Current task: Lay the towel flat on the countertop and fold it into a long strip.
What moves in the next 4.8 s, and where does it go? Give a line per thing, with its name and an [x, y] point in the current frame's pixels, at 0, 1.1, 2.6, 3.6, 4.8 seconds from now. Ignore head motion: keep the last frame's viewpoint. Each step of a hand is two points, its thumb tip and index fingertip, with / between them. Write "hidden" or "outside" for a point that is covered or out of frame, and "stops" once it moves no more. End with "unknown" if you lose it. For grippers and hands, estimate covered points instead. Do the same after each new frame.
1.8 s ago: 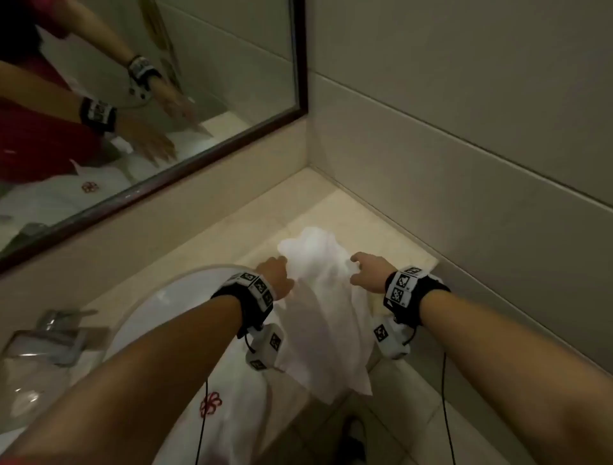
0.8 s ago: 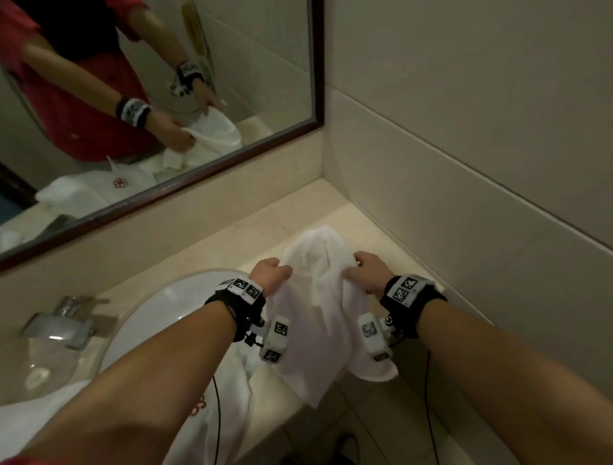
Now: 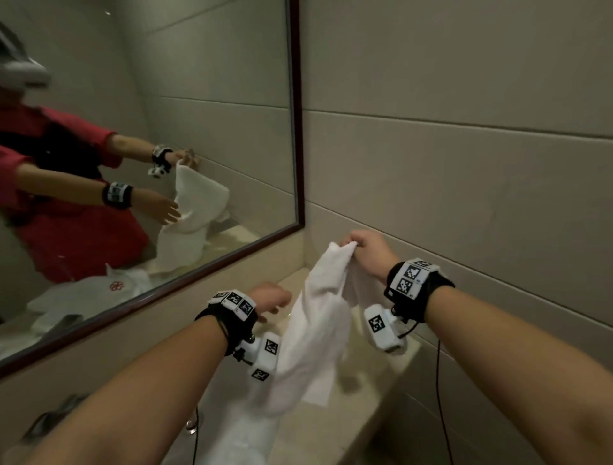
white towel with red flower logo: [314, 326] [332, 364] [319, 332] [309, 322] [462, 252]
left hand: [290, 300]/[289, 302] [301, 273]/[311, 272] [316, 255]/[329, 261] [286, 216]/[286, 212] [357, 150]/[357, 137]
right hand: [354, 253]/[348, 257] [370, 335]/[353, 340] [339, 263]/[341, 236] [372, 312]/[377, 310] [476, 96]/[477, 79]

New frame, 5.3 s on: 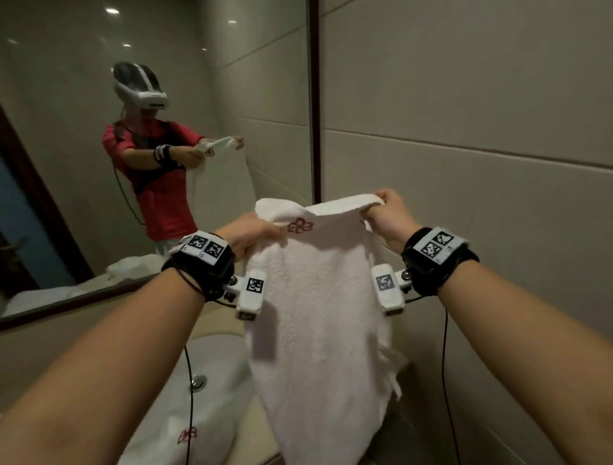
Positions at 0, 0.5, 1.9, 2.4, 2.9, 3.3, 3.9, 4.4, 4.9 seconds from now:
white towel with red flower logo: [321, 321] [303, 346] [304, 342] [301, 331] [302, 332] [306, 335] [307, 340] [307, 338] [312, 336]
left hand: [286, 245]/[289, 235] [263, 290]/[261, 291] [240, 311]/[237, 310] [233, 294]/[233, 302] [233, 303]/[229, 306] [256, 299]/[251, 298] [272, 319]/[258, 303] [272, 317]/[256, 302] [281, 309]/[268, 292]
right hand: [363, 212]/[365, 199] [340, 264]/[341, 263] [320, 277]/[324, 280] [310, 271]/[310, 274] [314, 267]/[313, 270] [310, 291]/[311, 280] [318, 301]/[319, 289] [319, 296]/[319, 287] [324, 293]/[328, 282]

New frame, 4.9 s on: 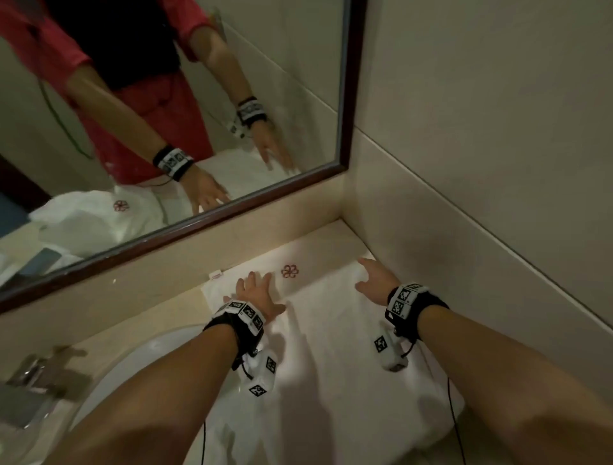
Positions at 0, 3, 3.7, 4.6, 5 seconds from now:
white towel with red flower logo: [335, 350] [352, 351] [341, 340] stops
left hand: [287, 305]/[268, 270] [469, 386]/[474, 375] [420, 377]/[411, 344] [412, 395]/[417, 366] [414, 391]/[419, 365]
right hand: [356, 282]/[362, 257] outside/[504, 454] [456, 385]/[451, 391] stops

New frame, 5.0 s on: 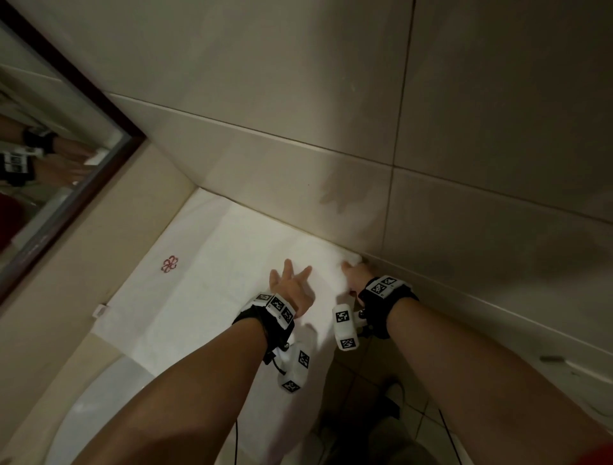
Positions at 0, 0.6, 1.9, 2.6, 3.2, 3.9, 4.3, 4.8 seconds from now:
white towel with red flower logo: [230, 288] [218, 315] [217, 334] [216, 328] [213, 326] [237, 319] [258, 306] [277, 299]
left hand: [305, 290]/[306, 267] [270, 339]/[275, 316] [188, 426]/[196, 400] [188, 411]/[193, 385] [178, 396]/[186, 375] [200, 346]/[198, 354] [223, 303]/[220, 308] [248, 260]/[246, 260]
right hand: [340, 260]/[348, 272] [324, 320]/[330, 307] [275, 463]/[278, 444] [287, 443]/[284, 431] [292, 432]/[291, 422] [367, 399]/[361, 398] [396, 358]/[389, 360] [397, 328]/[397, 336]

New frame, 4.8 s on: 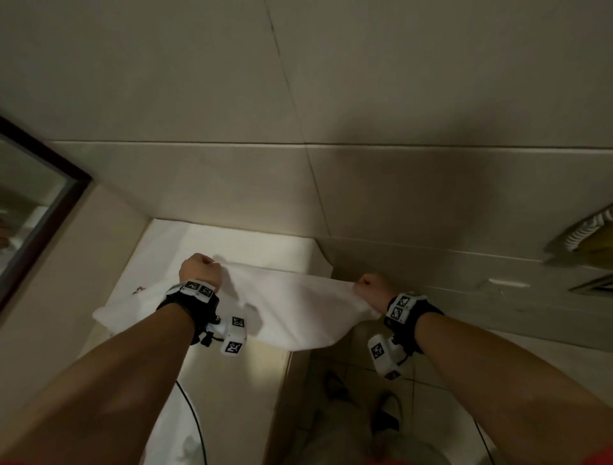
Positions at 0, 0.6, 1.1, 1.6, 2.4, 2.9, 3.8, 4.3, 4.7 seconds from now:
white towel with red flower logo: [249, 292] [253, 277] [250, 270] [250, 269] [237, 270] [233, 271] [234, 271] [229, 270] [226, 270]
left hand: [214, 263]/[212, 264] [234, 233]/[233, 234] [240, 226]/[239, 227] [238, 222]/[239, 222] [233, 247]/[229, 245] [231, 283]/[218, 296] [229, 296]/[224, 307] [284, 307]/[275, 311] [277, 310]/[271, 317]
right hand: [355, 287]/[356, 293] [364, 258]/[364, 261] [357, 252]/[353, 258] [355, 256]/[358, 260] [343, 283]/[344, 292] [326, 304]/[327, 318] [326, 289]/[328, 289] [303, 265]/[309, 269] [306, 265]/[309, 270]

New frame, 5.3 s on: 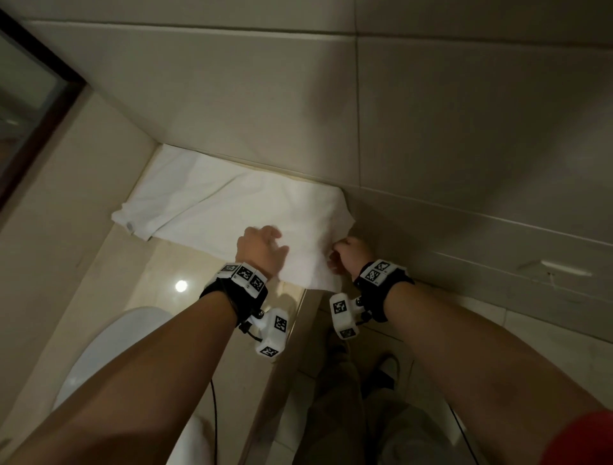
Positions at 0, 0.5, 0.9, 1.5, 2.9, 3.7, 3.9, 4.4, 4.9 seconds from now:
white towel with red flower logo: [239, 211] [241, 210] [243, 209] [210, 212] [212, 212] [223, 208] [224, 203] [220, 201] [230, 206]
left hand: [284, 245]/[281, 240] [291, 246]/[273, 220] [281, 242]/[260, 219] [189, 238]/[185, 224] [115, 238]/[129, 236] [112, 207]/[96, 190] [120, 202]/[119, 188] [120, 208]/[121, 209] [120, 211]/[110, 209]
right hand: [334, 247]/[329, 250] [326, 250]/[326, 254] [325, 233]/[326, 241] [256, 187]/[268, 192] [158, 225]/[150, 220] [116, 170]/[114, 173] [123, 172]/[109, 167] [128, 136]/[134, 140] [158, 153]/[152, 150]

